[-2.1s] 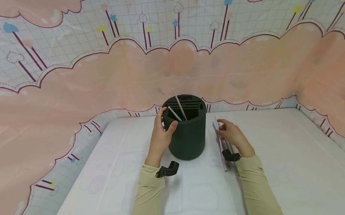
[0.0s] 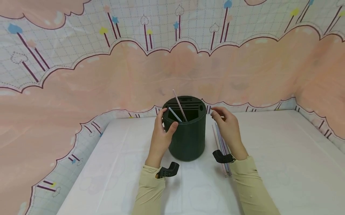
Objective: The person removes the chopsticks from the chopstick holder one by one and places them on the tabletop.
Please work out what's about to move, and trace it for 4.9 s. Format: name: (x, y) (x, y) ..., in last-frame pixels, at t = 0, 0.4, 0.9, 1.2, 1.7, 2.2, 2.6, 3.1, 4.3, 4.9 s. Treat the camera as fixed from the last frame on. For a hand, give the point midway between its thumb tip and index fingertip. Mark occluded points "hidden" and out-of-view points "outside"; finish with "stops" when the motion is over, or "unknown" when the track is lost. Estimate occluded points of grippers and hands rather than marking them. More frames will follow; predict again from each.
light blue chopstick: (176, 115) (176, 115) (176, 115) (176, 115) (176, 116) (186, 112) (206, 106) (238, 100) (228, 113) (230, 128)
right hand: (208, 110) (202, 111) (186, 116) (182, 118) (177, 123) (182, 119) (197, 109) (233, 97) (220, 105) (224, 119)

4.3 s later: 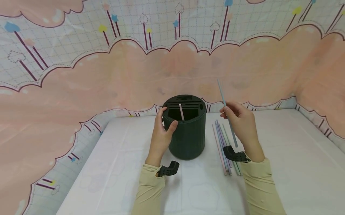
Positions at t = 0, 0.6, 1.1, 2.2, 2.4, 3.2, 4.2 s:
light blue chopstick: (227, 113) (231, 129) (233, 140) (235, 147) stops
right hand: (220, 105) (224, 119) (226, 131) (228, 129) (227, 126) (218, 117) (190, 115)

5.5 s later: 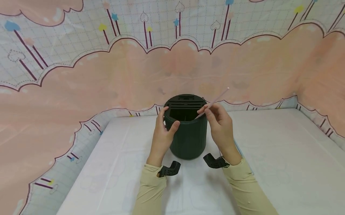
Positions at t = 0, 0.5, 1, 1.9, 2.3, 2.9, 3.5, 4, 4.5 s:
pink chopstick: (212, 103) (223, 105) (249, 101) (256, 101) (248, 103) (224, 126) (219, 137) (216, 147) (217, 149)
right hand: (201, 109) (214, 105) (246, 99) (254, 97) (245, 97) (220, 111) (214, 122) (209, 134) (208, 138)

